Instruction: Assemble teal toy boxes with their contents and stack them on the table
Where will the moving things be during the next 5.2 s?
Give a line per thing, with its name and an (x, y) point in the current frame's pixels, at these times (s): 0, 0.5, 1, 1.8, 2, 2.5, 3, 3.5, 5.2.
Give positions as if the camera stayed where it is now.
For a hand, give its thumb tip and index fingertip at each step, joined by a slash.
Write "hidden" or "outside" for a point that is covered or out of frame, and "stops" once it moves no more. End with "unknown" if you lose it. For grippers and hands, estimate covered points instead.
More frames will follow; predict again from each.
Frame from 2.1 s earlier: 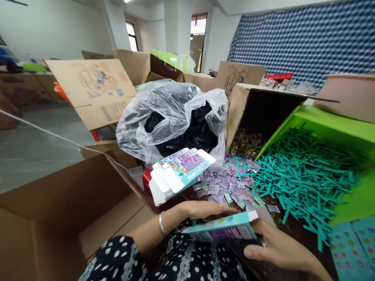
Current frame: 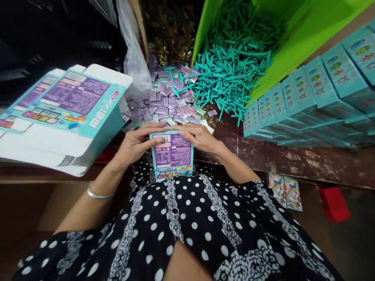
teal and purple toy box: (172, 155) (166, 122) (158, 137) (147, 158) (148, 158) (152, 157) (150, 155) (150, 154) (152, 143)
white card with pickaxe picture: hidden hidden (206, 131) (203, 134) (203, 130) (183, 131) hidden hidden hidden
small pale green sachet: hidden hidden hidden (202, 113) (202, 113) (202, 113) (199, 112) (223, 116) hidden
left hand: (166, 142)/(167, 132) (144, 115)/(137, 107) unknown
right hand: (180, 134)/(169, 131) (196, 138)/(195, 115) (194, 130)/(188, 139) (204, 135)/(209, 130) (202, 128)/(211, 131) (185, 124)/(189, 131) (200, 114)/(201, 111) (221, 116)/(223, 119) (166, 126)/(163, 122)

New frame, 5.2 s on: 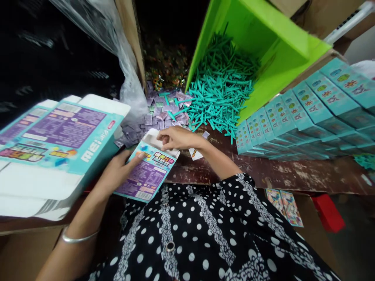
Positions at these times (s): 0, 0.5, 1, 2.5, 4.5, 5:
teal and purple toy box: (148, 169) (149, 166) (151, 165) (150, 166) (177, 158) (173, 176)
left hand: (147, 152)/(139, 162) (145, 146)/(148, 154) (145, 148)/(147, 156) (140, 149)/(145, 154) unknown
right hand: (162, 149)/(159, 145) (171, 82)/(169, 77) (162, 98)/(160, 91) (147, 131)/(140, 132) (175, 160)/(180, 137) (185, 149)/(190, 146)

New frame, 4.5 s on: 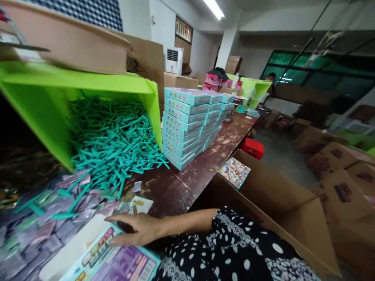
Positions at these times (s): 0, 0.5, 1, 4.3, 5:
teal and purple toy box: (108, 258) outside outside hidden hidden
right hand: (105, 265)/(95, 229) (100, 246)/(113, 227) (102, 267)/(94, 265) outside (19, 265)/outside

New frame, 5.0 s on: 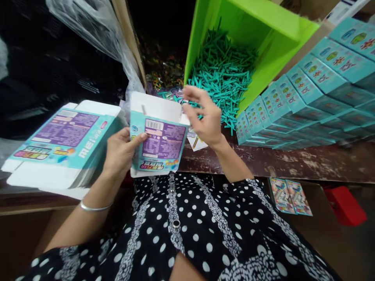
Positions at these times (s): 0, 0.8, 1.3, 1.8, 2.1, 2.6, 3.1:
teal and purple toy box: (159, 140) (171, 159) (171, 166) (170, 168) (152, 130) (153, 176) (150, 170)
left hand: (150, 135)/(144, 133) (155, 137)/(149, 141) (162, 143)/(158, 142) (161, 158)/(160, 149) (135, 137)/(119, 126) (160, 165)/(154, 160) (154, 159)/(149, 160)
right hand: (176, 114)/(167, 99) (176, 133)/(182, 137) (172, 144)/(167, 143) (175, 148)/(166, 146) (189, 147)/(187, 127) (196, 139)/(194, 136) (207, 127)/(202, 125)

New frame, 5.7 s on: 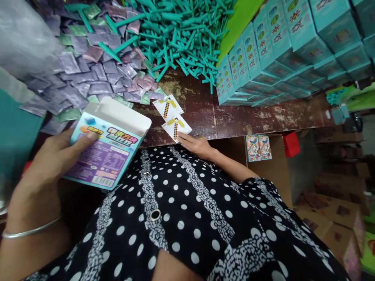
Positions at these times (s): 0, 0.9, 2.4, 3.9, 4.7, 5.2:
teal and purple toy box: (105, 148) hidden (107, 153) (104, 148) (100, 136) (99, 137)
white card with pickaxe picture: (177, 127) (177, 128) (174, 101) (143, 118) hidden hidden
white card with blank back: hidden hidden (145, 102) hidden (173, 121) (173, 121)
small purple sachet: hidden (190, 115) hidden (163, 112) hidden hidden
right hand: (182, 144)/(175, 139) (176, 114)/(182, 117) (182, 92)/(187, 102) (146, 116)/(157, 118) (181, 67)/(177, 66) (208, 79)/(209, 80)

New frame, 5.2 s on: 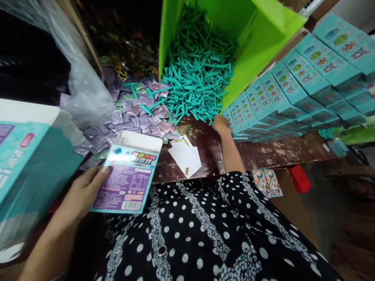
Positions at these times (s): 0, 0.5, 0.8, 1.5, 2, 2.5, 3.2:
teal and purple toy box: (127, 176) (124, 178) (121, 180) (121, 158) (127, 161) (135, 166) (111, 172)
teal plastic stick: hidden hidden (220, 106) (37, 69) (2, 13) (148, 84) (180, 56)
black perforated plastic plate: hidden hidden hidden hidden outside (147, 88) (107, 107)
left hand: (116, 170)/(111, 174) (117, 169)/(112, 175) (110, 167)/(111, 175) (109, 148)/(114, 159) (115, 148)/(116, 159) (122, 150)/(119, 158) (84, 163)/(105, 161)
right hand: (213, 122)/(213, 122) (209, 119)/(208, 115) (216, 107)/(214, 107) (47, 89)/(58, 90) outside (144, 97)/(145, 97) outside/(163, 65)

